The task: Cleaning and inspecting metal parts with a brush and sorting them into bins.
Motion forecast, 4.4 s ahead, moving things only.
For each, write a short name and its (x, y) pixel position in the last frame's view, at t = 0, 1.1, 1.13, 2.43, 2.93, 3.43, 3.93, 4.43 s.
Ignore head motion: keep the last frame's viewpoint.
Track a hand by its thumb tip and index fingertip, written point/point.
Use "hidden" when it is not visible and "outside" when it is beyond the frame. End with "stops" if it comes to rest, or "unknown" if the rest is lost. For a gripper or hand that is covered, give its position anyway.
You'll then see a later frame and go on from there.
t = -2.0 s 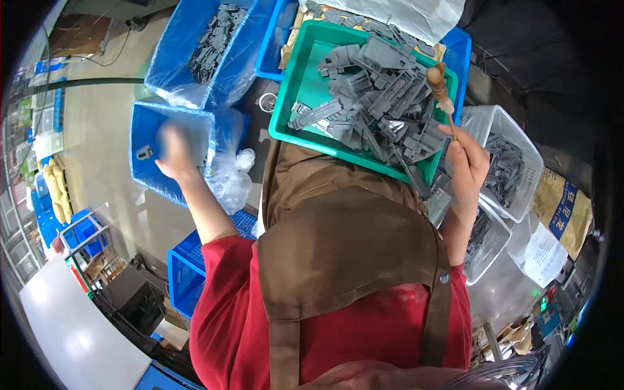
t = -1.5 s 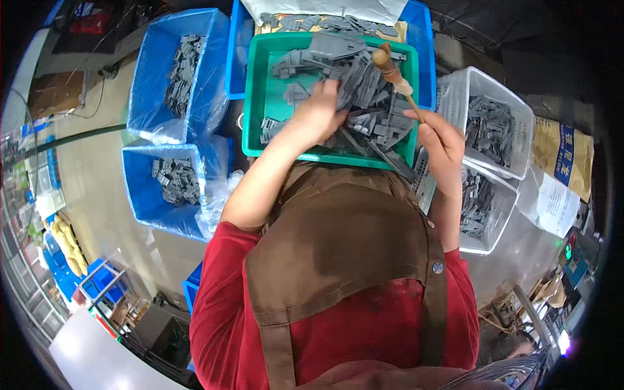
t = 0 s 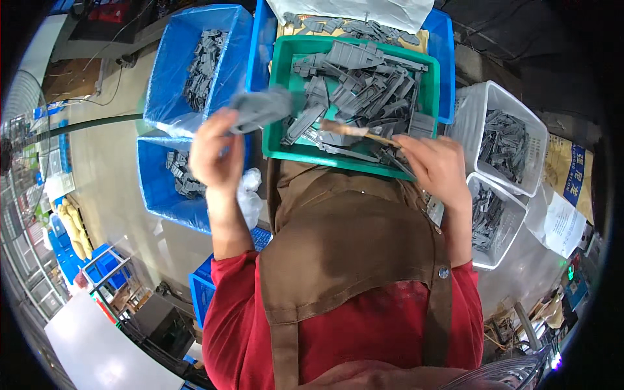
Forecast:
wooden-handled brush: (359, 133) (421, 55) (403, 50) (401, 102) (423, 94) (342, 125) (326, 168) (438, 89)
grey hollow metal part: hidden (349, 99) (352, 104) (161, 49) hidden hidden hidden hidden
grey hollow metal part: hidden hidden hidden (314, 64) (337, 65) (300, 91) (248, 110) hidden
left hand: (231, 127)/(230, 132) (332, 78)/(331, 74) (336, 84)/(338, 82) (149, 74)/(191, 44) (339, 72)/(331, 53) (279, 104)/(268, 78) (232, 115)/(223, 98) (220, 114)/(204, 98)
right hand: (412, 150)/(405, 139) (404, 142)/(409, 102) (384, 146)/(391, 98) (431, 146)/(420, 140) (441, 142)/(429, 136) (389, 151)/(382, 141) (385, 173)/(376, 167) (450, 133)/(437, 125)

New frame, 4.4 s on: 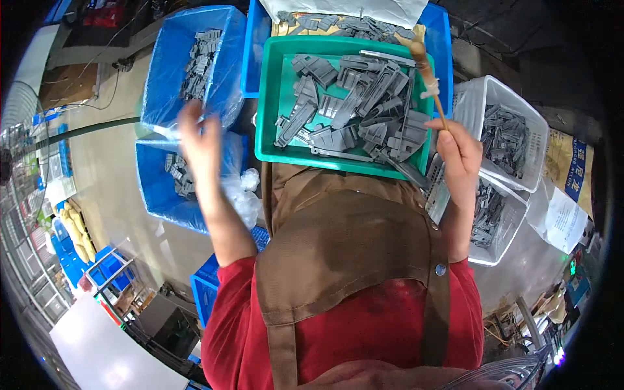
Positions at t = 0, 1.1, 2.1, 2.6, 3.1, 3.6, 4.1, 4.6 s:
wooden-handled brush: (431, 86) (345, 94) (334, 108) (344, 102) (329, 122) (381, 74) (414, 70) (417, 76)
green plastic tray: (346, 107) (346, 107) (346, 107) (346, 107) (346, 107) (337, 104) (333, 103) (344, 104)
grey hollow metal part: hidden (296, 134) (286, 133) (280, 128) (278, 129) (211, 135) hidden hidden
left hand: (212, 117)/(196, 102) (271, 120)/(308, 96) (262, 121)/(290, 99) (277, 124)/(273, 92) (277, 123)/(270, 92) (215, 111)/(226, 129) (144, 156)/(140, 153) (314, 78)/(324, 61)
right hand: (444, 131)/(431, 123) (392, 128)/(386, 121) (391, 135)/(386, 125) (398, 132)/(395, 122) (383, 146)/(381, 135) (414, 118)/(407, 111) (437, 117)/(429, 109) (439, 124)/(431, 115)

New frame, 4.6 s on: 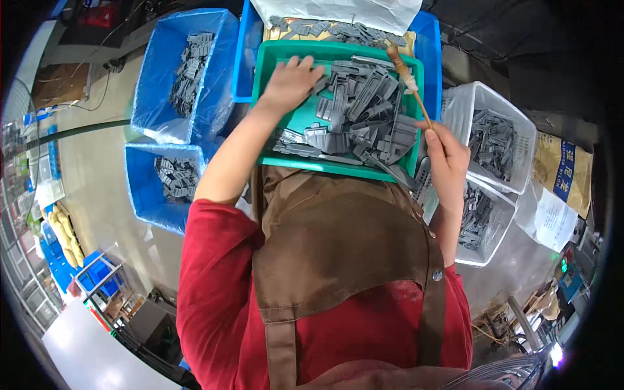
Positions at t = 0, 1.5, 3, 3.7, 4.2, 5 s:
wooden-handled brush: (410, 84) (321, 175) (335, 125) (319, 159) (401, 111) (374, 112)
grey hollow metal part: (316, 81) (240, 142) hidden hidden hidden hidden
grey hollow metal part: hidden hidden (296, 93) (268, 110) (134, 87) hidden
grey hollow metal part: hidden hidden hidden (333, 110) (333, 110) (280, 110)
left hand: (308, 84)/(318, 67) (235, 159)/(219, 129) (280, 97)/(297, 93) (259, 109)/(290, 89) (164, 79)/(192, 64) (257, 102)/(266, 97)
right hand: (431, 130)/(423, 122) (381, 180)/(375, 172) (387, 148)/(384, 138) (382, 164)/(374, 156) (429, 143)/(422, 132) (410, 145)/(402, 137)

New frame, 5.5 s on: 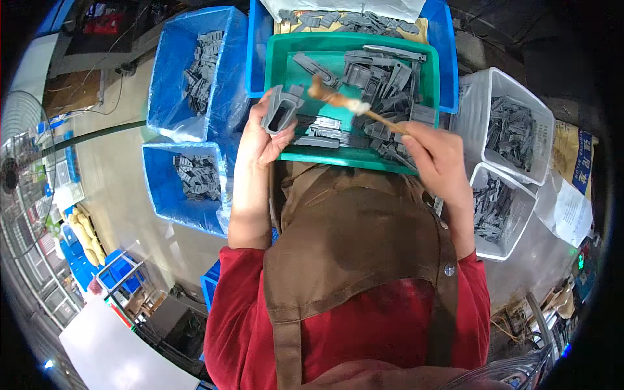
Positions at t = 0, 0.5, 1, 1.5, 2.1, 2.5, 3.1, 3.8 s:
wooden-handled brush: (359, 107) (328, 121) (423, 57) (438, 59) (444, 75) (435, 69) (333, 104) (354, 120)
grey hollow metal part: (282, 109) (289, 106) (216, 151) hidden hidden hidden hidden hidden
grey hollow metal part: hidden hidden hidden hidden (359, 91) (355, 91) (278, 131) (177, 157)
left hand: (260, 94)/(285, 97) (276, 107)/(298, 119) (205, 135)/(211, 138) (238, 99)/(235, 79) (356, 101)/(345, 73) (338, 101)/(336, 85) (263, 124)/(283, 110) (174, 156)/(182, 146)
right hand: (409, 136)/(405, 124) (384, 142)/(379, 131) (443, 107)/(434, 97) (453, 108)/(444, 98) (457, 122)/(448, 113) (450, 116)/(442, 106) (390, 134)/(382, 126) (404, 149)/(394, 143)

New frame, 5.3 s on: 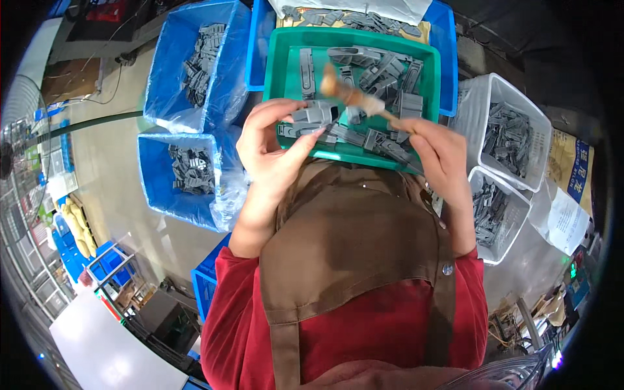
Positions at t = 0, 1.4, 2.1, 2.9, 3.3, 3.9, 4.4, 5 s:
wooden-handled brush: (371, 105) (348, 122) (339, 131) (418, 88) (457, 87) (385, 26) (399, 30) (332, 135)
grey hollow metal part: (314, 116) (275, 110) (255, 116) (199, 101) hidden hidden hidden hidden
grey hollow metal part: hidden hidden hidden hidden hidden (377, 99) (345, 102) (297, 81)
left hand: (322, 133)/(291, 108) (281, 126)/(238, 133) (267, 132)/(242, 158) (211, 111)/(197, 130) (330, 60)/(330, 39) (383, 127)/(363, 98) (327, 92)/(341, 86) (283, 82)/(301, 84)
right hand: (409, 136)/(399, 117) (396, 143)/(391, 132) (383, 142)/(376, 130) (442, 118)/(435, 108) (467, 126)/(460, 113) (379, 101)/(384, 61) (404, 76)/(390, 58) (393, 141)/(392, 132)

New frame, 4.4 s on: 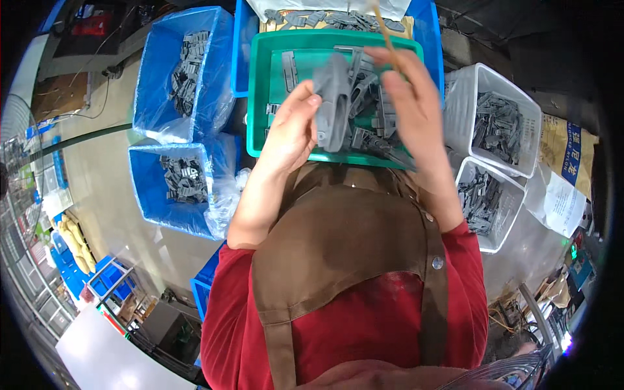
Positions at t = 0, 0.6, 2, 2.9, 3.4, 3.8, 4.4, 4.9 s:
wooden-handled brush: (382, 27) (320, 137) (450, 30) (471, 30) (476, 30) (470, 30) (479, 31) (472, 26)
green plastic tray: (335, 99) (335, 99) (378, 114) (396, 115) (399, 116) (395, 115) (404, 119) (398, 115)
grey hollow metal part: (331, 102) (282, 85) hidden hidden hidden hidden hidden hidden
grey hollow metal part: hidden hidden hidden hidden hidden hidden (215, 79) (201, 77)
left hand: (312, 94)/(327, 87) (268, 87)/(286, 88) (201, 79)/(196, 76) (197, 74)/(193, 63) (198, 74)/(193, 68) (211, 93)/(202, 87) (212, 85)/(210, 73) (200, 82)/(190, 75)
right hand: (390, 73)/(375, 56) (382, 139)/(380, 130) (455, 64)/(453, 63) (471, 63)/(476, 67) (476, 64)/(478, 69) (470, 62)/(473, 68) (479, 65)/(484, 70) (472, 57)/(476, 66)

